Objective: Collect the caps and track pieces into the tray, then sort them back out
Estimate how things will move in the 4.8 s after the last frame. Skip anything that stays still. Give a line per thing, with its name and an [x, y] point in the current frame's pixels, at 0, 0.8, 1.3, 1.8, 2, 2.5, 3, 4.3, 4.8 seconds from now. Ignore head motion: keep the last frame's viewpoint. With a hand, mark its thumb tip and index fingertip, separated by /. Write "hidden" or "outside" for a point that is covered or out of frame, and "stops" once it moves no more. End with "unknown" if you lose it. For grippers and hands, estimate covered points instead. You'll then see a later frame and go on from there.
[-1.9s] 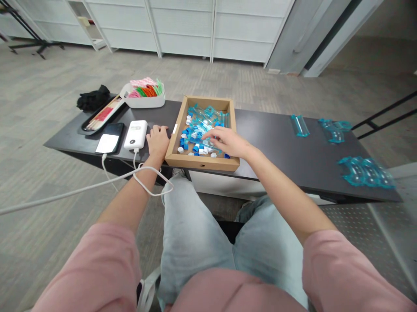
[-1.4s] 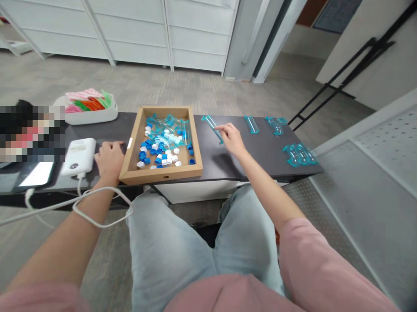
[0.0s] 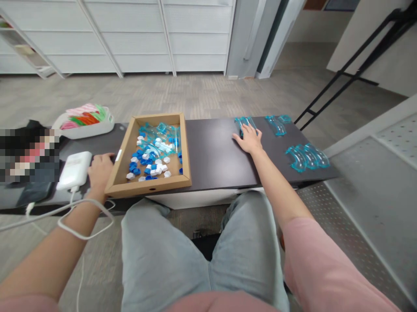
curved clear teal track piece: hidden hidden [154, 144] [152, 139] [154, 140] [155, 133] [183, 151] [267, 161] [280, 158]
right hand: [234, 134]/[239, 127] [171, 148]/[169, 141] [160, 154]/[156, 148] [160, 146]/[159, 140] [162, 148]/[159, 134] [156, 143]/[158, 128] [189, 155]/[188, 150] [270, 174]/[269, 163] [271, 170]/[275, 162]

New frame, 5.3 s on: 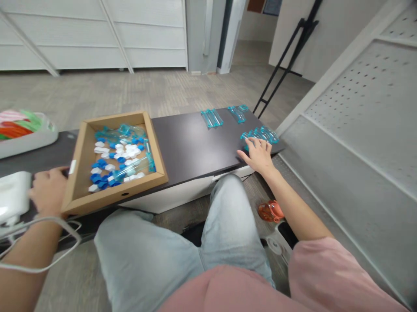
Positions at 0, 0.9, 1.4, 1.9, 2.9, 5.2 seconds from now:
gently curved clear teal track piece: hidden [112, 135] [105, 99] [222, 102] [228, 115] [227, 115]
left hand: [71, 176]/[73, 171] [72, 174]/[73, 168] [72, 174]/[69, 169] [76, 179]/[70, 161] [65, 173]/[66, 171] unknown
right hand: [238, 150]/[242, 139] [127, 139]/[126, 134] [123, 113]/[126, 114] [223, 112]/[224, 109] [225, 117]/[228, 114] [245, 116]/[252, 117]

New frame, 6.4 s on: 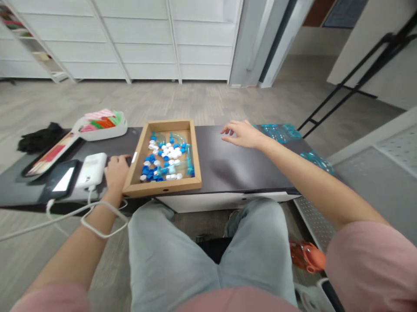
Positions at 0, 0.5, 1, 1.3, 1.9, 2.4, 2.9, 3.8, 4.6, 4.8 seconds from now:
straight clear teal track piece: [176, 169] [180, 167] [181, 135] [224, 134] [225, 144] [239, 134] [236, 133] stops
straight clear teal track piece: [190, 160] [190, 160] [190, 160] [190, 160] [190, 160] [190, 160] [190, 160] [185, 139] [223, 144] [223, 137]
right hand: [220, 139]/[220, 136] [184, 170]/[175, 164] [189, 136]/[189, 138] [227, 139]/[226, 128] [227, 150]/[225, 147] [235, 141]/[235, 137] [215, 144]/[214, 135] [188, 150]/[183, 141] [224, 154]/[223, 147] [223, 148]/[223, 142]

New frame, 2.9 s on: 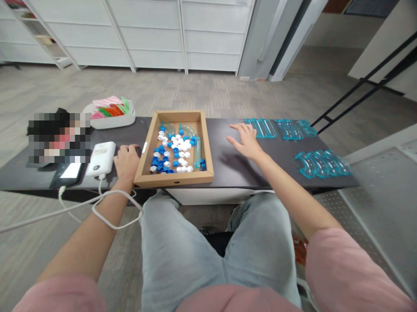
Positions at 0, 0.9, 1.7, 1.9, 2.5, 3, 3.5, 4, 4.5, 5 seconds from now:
straight clear teal track piece: [197, 153] [198, 131] [234, 137] [235, 131] [241, 128] [241, 127] [242, 128] stops
right hand: [227, 138]/[226, 128] [200, 142]/[195, 133] [235, 148]/[234, 142] [234, 142]/[234, 136] [239, 136]/[241, 132] [237, 137]/[240, 133] [242, 136]/[241, 132] [244, 135]/[244, 131] [209, 131]/[207, 125] [190, 132]/[189, 134]

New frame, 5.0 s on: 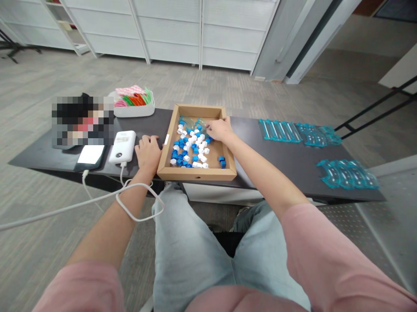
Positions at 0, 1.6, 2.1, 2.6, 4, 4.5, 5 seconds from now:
curved clear teal track piece: [205, 127] [315, 172] [321, 172] stops
curved clear teal track piece: [186, 125] [186, 125] [186, 125] [188, 125] [288, 166] [301, 168] [307, 171]
right hand: [208, 129]/[205, 131] [306, 181]/[306, 177] [286, 176]/[286, 169] [192, 133]/[189, 130] [282, 175]/[285, 166] [295, 177]/[293, 168] [275, 181]/[276, 167]

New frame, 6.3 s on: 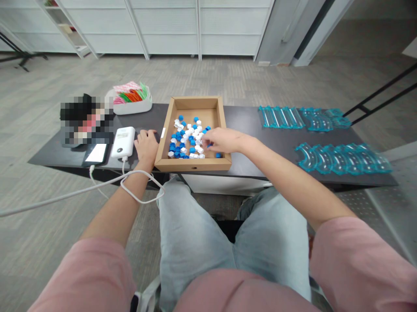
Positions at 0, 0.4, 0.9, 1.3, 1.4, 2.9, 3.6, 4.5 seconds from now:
blue cap: [208, 143] [243, 133] [240, 128] stops
blue cap: [219, 155] [219, 155] [219, 155] [217, 154] [217, 155] [238, 130] hidden [237, 129]
blue cap: [208, 129] [208, 129] [208, 129] [208, 129] [208, 129] [208, 129] [208, 128] [247, 132]
right hand: [210, 147]/[206, 148] [237, 131]/[236, 130] [240, 127]/[237, 125] [214, 154]/[214, 153] [213, 154]/[214, 154] [245, 138]/[238, 134] [206, 129]/[206, 131] [241, 134]/[245, 129]

